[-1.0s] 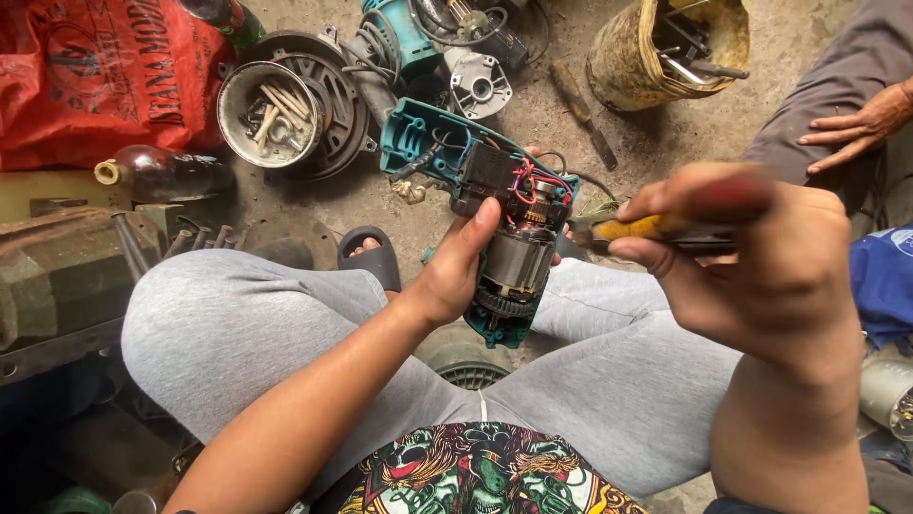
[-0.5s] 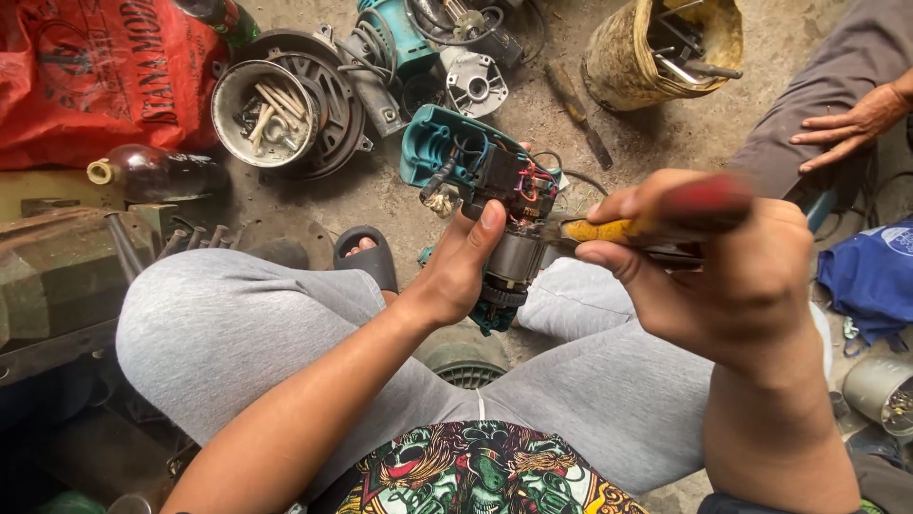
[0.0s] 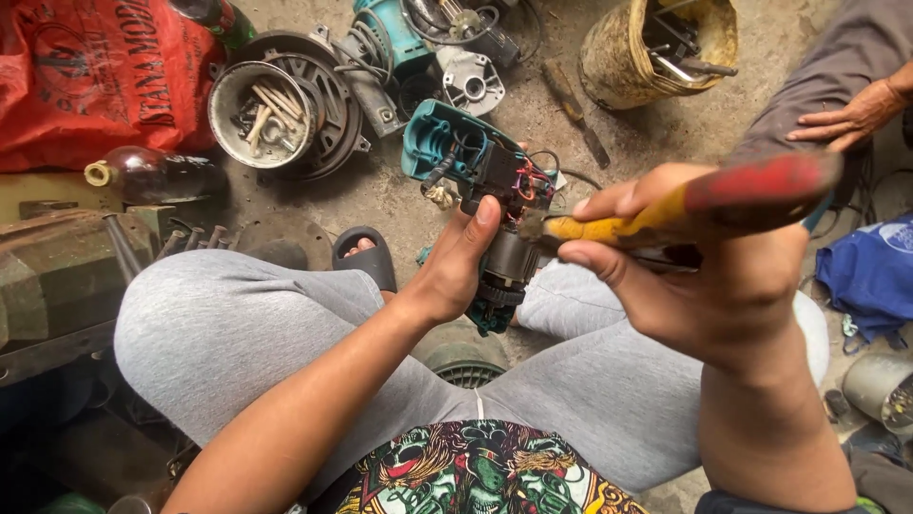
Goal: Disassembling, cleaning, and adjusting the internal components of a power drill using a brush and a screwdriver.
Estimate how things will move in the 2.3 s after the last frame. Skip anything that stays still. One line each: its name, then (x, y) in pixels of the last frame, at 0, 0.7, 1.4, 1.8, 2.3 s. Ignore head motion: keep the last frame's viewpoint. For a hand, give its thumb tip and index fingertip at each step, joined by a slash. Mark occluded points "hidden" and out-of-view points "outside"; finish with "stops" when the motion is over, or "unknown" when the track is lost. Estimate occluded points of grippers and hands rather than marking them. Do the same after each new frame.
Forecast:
opened teal power drill: (504, 210) (493, 200) (483, 189) (484, 194) (482, 203)
brush with yellow and red handle: (663, 217) (673, 227) (597, 258) (683, 197) (701, 197)
left hand: (486, 206)/(528, 205) (445, 175)/(509, 146) (429, 166)/(502, 142) (417, 158)/(517, 159) (412, 156)/(545, 182)
right hand: (565, 246)/(630, 209) (574, 254)/(642, 205) (527, 257)/(562, 237) (588, 201)/(644, 174) (599, 203)/(675, 170)

